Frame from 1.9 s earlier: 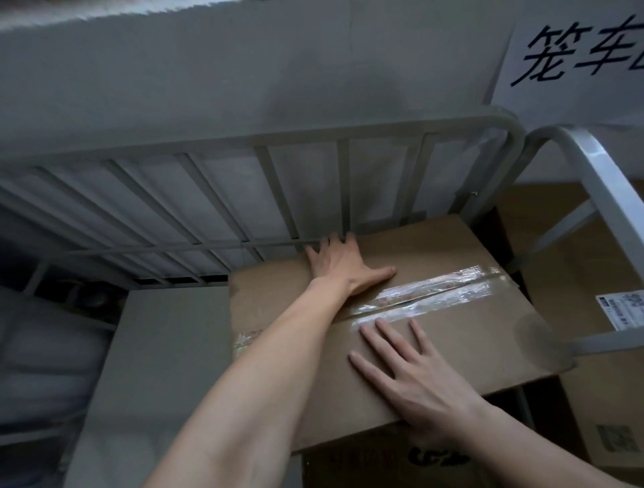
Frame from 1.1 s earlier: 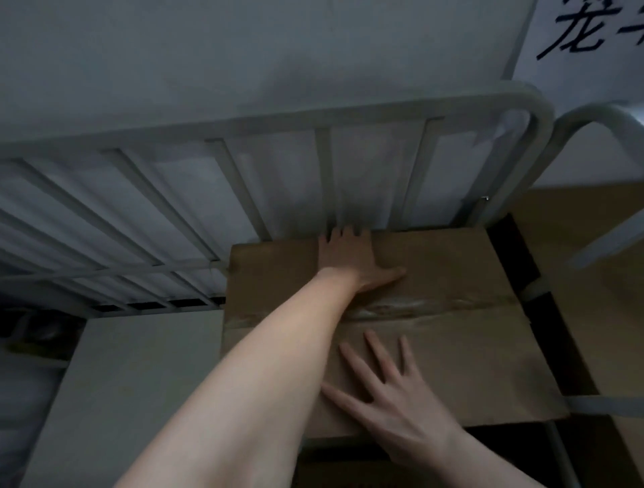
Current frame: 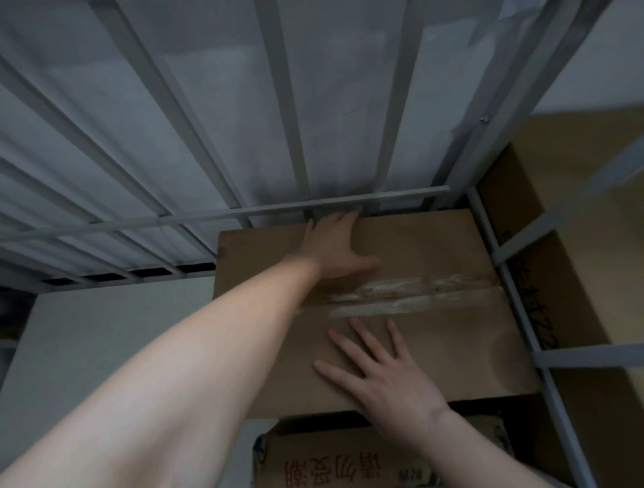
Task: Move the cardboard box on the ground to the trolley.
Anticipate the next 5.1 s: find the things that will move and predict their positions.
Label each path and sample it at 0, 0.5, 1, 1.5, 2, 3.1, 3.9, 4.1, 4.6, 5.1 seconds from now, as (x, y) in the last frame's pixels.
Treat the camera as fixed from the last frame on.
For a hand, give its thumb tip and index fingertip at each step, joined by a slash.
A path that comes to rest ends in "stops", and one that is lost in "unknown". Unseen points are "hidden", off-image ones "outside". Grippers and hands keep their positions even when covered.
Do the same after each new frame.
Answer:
brown cardboard box with clear tape: (367, 307) (395, 328) stops
left hand: (378, 260)/(352, 210) (255, 184)/(218, 135) unknown
right hand: (374, 429)/(323, 364) (430, 267)/(399, 186) unknown

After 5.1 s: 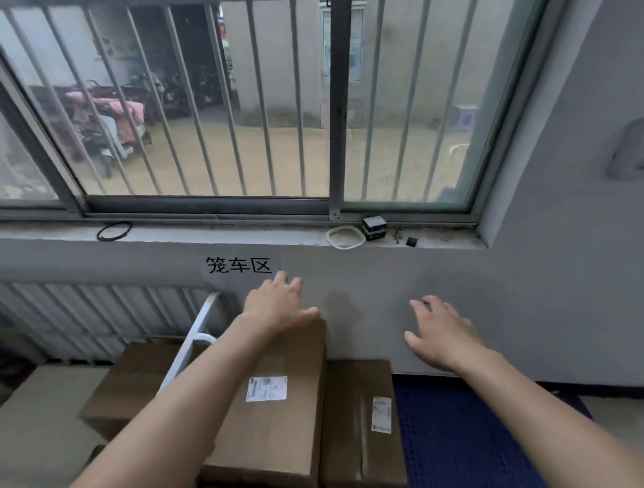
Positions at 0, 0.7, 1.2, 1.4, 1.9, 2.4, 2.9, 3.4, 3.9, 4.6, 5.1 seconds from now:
creased cardboard box with white shipping label: (362, 423) (362, 423) (362, 423) (365, 424) (363, 429) (371, 426) (389, 406) (402, 368) (423, 302) (386, 272) (298, 286)
left hand: (318, 309)/(299, 284) (347, 365)/(332, 347) (347, 424)/(336, 410) (344, 423)/(335, 411) (347, 425)/(338, 408) (363, 419)/(347, 400) (382, 401)/(362, 380) (395, 355)/(370, 335) (407, 277)/(370, 252) (357, 246)/(313, 230) (260, 269)/(222, 247)
right hand: (406, 327)/(413, 297) (415, 355)/(421, 332) (396, 412)/(400, 387) (388, 411)/(392, 393) (379, 415)/(384, 401) (388, 417)/(397, 402) (404, 401)/(416, 382) (422, 356)/(434, 334) (452, 280)/(468, 250) (411, 241)/(418, 210) (320, 260)/(342, 225)

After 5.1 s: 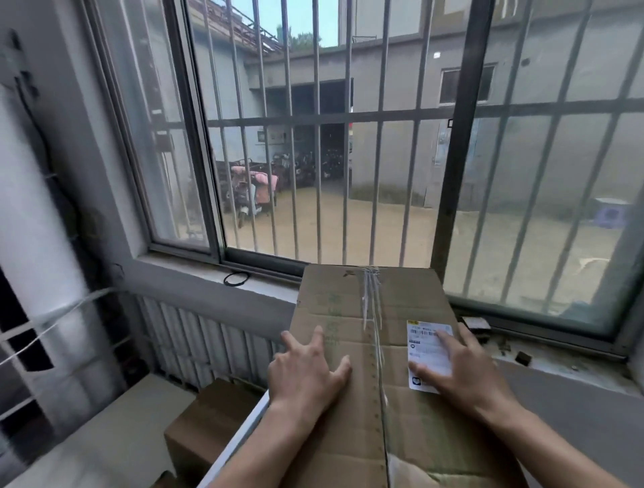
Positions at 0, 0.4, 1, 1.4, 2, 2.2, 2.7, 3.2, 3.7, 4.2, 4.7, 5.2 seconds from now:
creased cardboard box with white shipping label: (380, 382) (278, 368) (259, 367) (231, 354) (151, 337) (145, 343) (147, 354) (145, 337) (171, 356) (199, 402) (204, 404) (197, 407)
left hand: (348, 356)/(319, 325) (246, 338)/(232, 312) (223, 340)/(214, 314) (198, 324)/(193, 304) (119, 305)/(127, 286) (115, 310)/(123, 291) (119, 321)/(126, 302) (123, 314)/(131, 298) (151, 336)/(160, 321) (184, 378)/(190, 363) (194, 378)/(198, 361) (207, 378)/(211, 357)
right hand: (407, 363)/(435, 328) (303, 355)/(344, 326) (280, 355)/(321, 328) (249, 337)/(292, 314) (160, 321)/(210, 303) (152, 327)/(205, 311) (156, 338)/(206, 324) (145, 325)/(180, 315) (172, 345)/(202, 336) (201, 398)/(226, 392) (208, 402)/(231, 394) (174, 451)/(193, 417)

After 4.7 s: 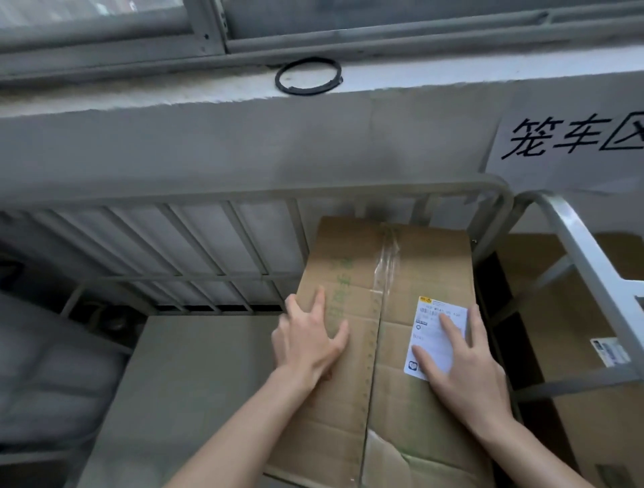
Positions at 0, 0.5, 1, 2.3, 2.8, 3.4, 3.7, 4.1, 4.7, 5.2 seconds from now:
creased cardboard box with white shipping label: (377, 347) (371, 359) (370, 360) (390, 302) (402, 298) (405, 309) stops
left hand: (345, 319)/(318, 284) (371, 307)/(331, 265) (380, 307)/(337, 269) (456, 276)/(442, 236) (372, 284)/(359, 246) (321, 247)/(294, 209) (363, 213)/(312, 161) unknown
right hand: (418, 349)/(444, 314) (468, 484)/(422, 392) (476, 400)/(402, 362) (391, 422)/(361, 344) (389, 381)/(365, 314) (427, 291)/(439, 238) outside unknown

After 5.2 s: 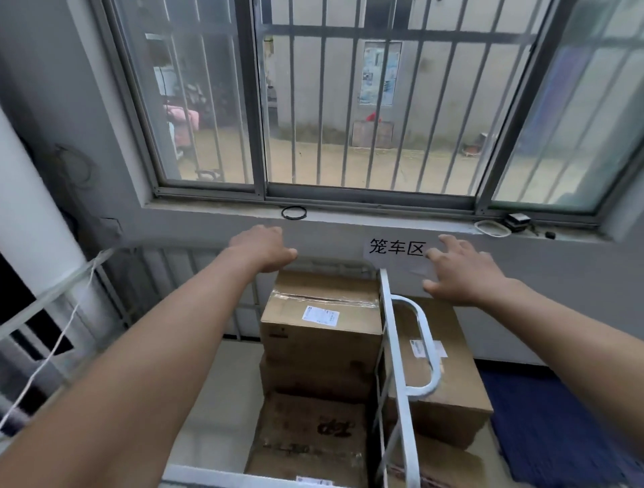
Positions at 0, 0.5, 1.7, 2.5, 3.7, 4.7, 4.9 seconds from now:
cardboard box with red printed tape: (443, 469) (443, 469) (443, 469) (443, 469) (443, 469) outside outside
left hand: (292, 248)/(277, 234) (327, 254)/(311, 238) (504, 283)/(474, 268) (476, 324)/(449, 310) (477, 468)/(469, 477) outside outside
right hand: (424, 283)/(427, 255) (458, 299)/(462, 269) (641, 326)/(603, 282) (609, 339)/(577, 302) (554, 423)/(517, 402) (461, 482)/(436, 459) (477, 480)/(449, 453)

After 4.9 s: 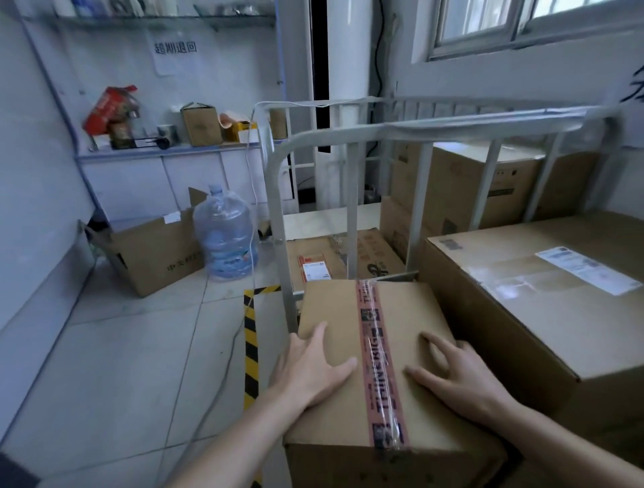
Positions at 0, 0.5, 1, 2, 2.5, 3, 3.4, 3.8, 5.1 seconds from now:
cardboard box with red printed tape: (380, 377) (377, 248) outside outside outside outside (374, 105) (371, 174) (368, 188)
left hand: (360, 358)/(326, 318) (333, 212)/(300, 191) outside outside outside outside (361, 91)/(330, 97) (363, 171)/(331, 168) (352, 191)/(335, 185)
right hand: (406, 367)/(421, 330) (418, 208)/(442, 198) outside outside outside outside (389, 92)/(405, 90) (386, 160)/(400, 155) (384, 178)/(393, 173)

